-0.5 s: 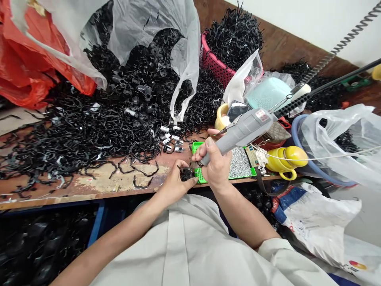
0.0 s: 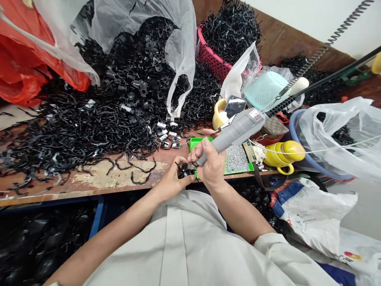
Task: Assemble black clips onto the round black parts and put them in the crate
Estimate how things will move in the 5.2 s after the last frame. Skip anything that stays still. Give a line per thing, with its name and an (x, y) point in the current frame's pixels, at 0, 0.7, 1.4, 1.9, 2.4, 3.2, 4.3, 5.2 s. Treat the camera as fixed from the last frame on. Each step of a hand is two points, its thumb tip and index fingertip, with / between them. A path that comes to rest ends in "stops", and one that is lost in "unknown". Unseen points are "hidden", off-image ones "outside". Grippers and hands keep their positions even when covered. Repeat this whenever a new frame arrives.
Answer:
gray electric screwdriver: (231, 135) (227, 134) (228, 134) (210, 159) (194, 161) (186, 117) stops
round black plastic part: (184, 171) (187, 176) (184, 171) (191, 177) hidden hidden hidden hidden
left hand: (195, 176)/(188, 166) (183, 167)/(186, 165) (195, 178)/(188, 165) (203, 192)/(193, 176) outside (163, 180)/(167, 179) (179, 174)/(179, 175) (159, 144)/(156, 144)
right hand: (206, 139)/(205, 131) (202, 141)/(199, 141) (198, 142)/(198, 135) (194, 158)/(184, 157) (191, 152)/(199, 144) (189, 153)/(196, 134) (196, 158)/(194, 155) (175, 169)/(175, 167)

